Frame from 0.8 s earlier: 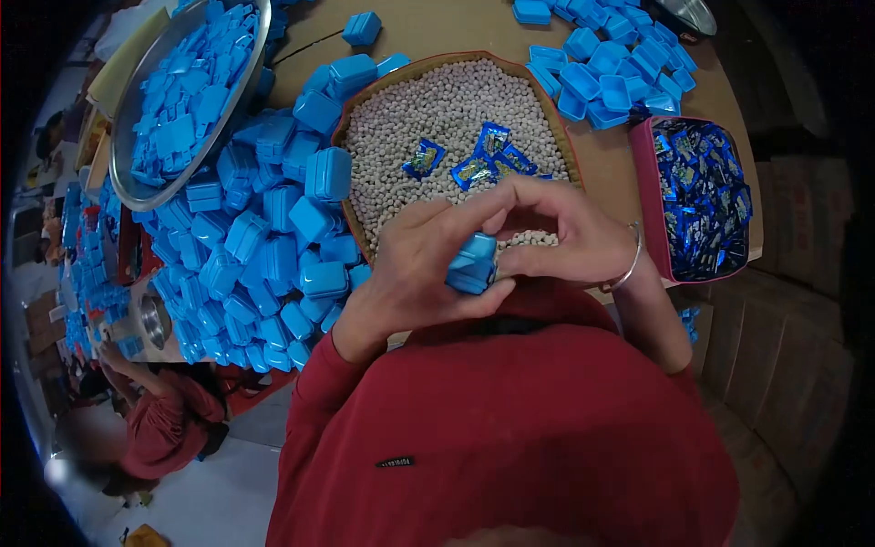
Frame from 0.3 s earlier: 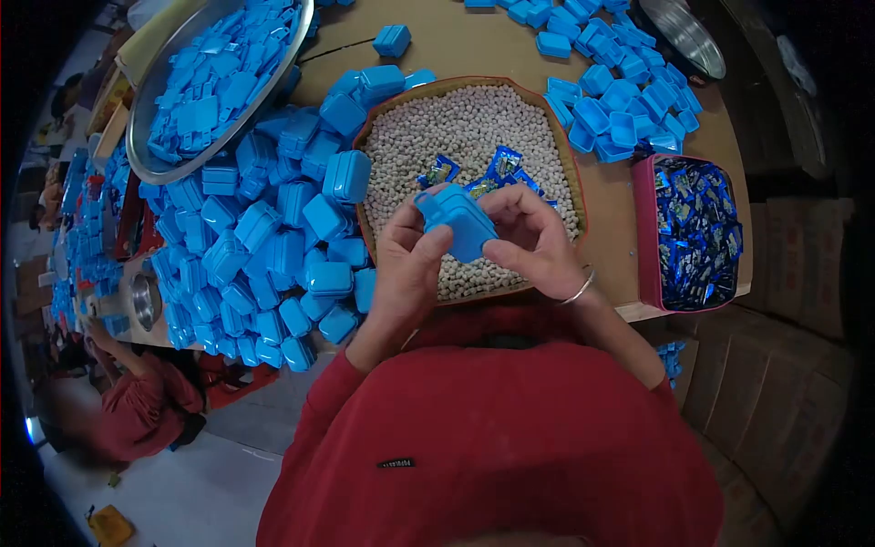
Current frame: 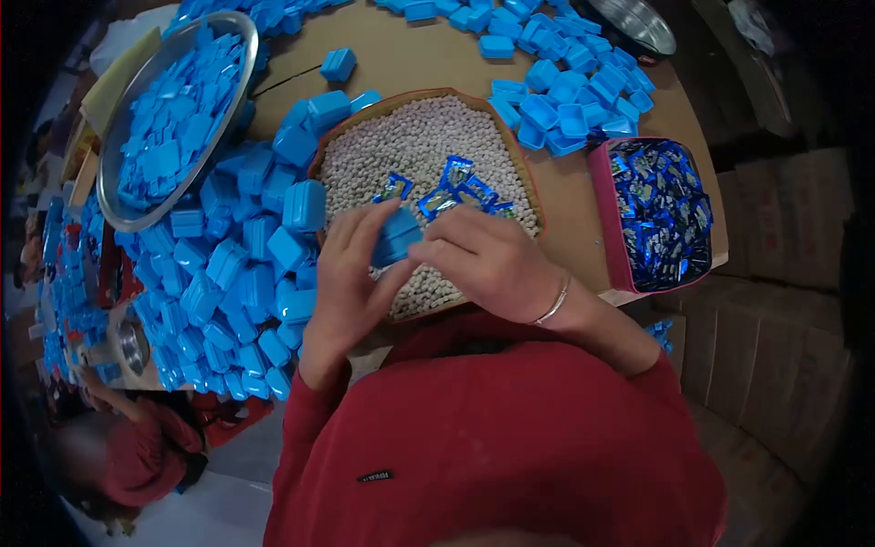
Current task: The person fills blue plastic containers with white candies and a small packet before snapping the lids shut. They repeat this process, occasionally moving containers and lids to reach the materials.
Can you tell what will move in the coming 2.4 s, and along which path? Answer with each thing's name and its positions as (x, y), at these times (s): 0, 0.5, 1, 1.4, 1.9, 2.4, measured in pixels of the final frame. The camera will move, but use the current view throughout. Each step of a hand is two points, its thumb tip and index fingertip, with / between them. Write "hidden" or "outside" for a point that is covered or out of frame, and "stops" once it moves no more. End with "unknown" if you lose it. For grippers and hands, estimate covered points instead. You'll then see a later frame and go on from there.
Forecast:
closed blue plastic container: (396, 237) (415, 241) (426, 254) (417, 215) (420, 181) hidden
open blue plastic container base: (541, 75) (541, 75) (541, 75) (541, 72) (528, 69) (515, 61)
left hand: (410, 257)/(398, 200) (443, 243)/(422, 207) (450, 283)/(453, 222) (434, 217)/(425, 176) (437, 176)/(416, 156) (398, 66)/(381, 57)
right hand: (441, 261)/(422, 250) (458, 247)/(449, 234) (464, 262)/(469, 250) (541, 78)/(548, 53) (542, 82)/(533, 46) (524, 84)/(524, 44)

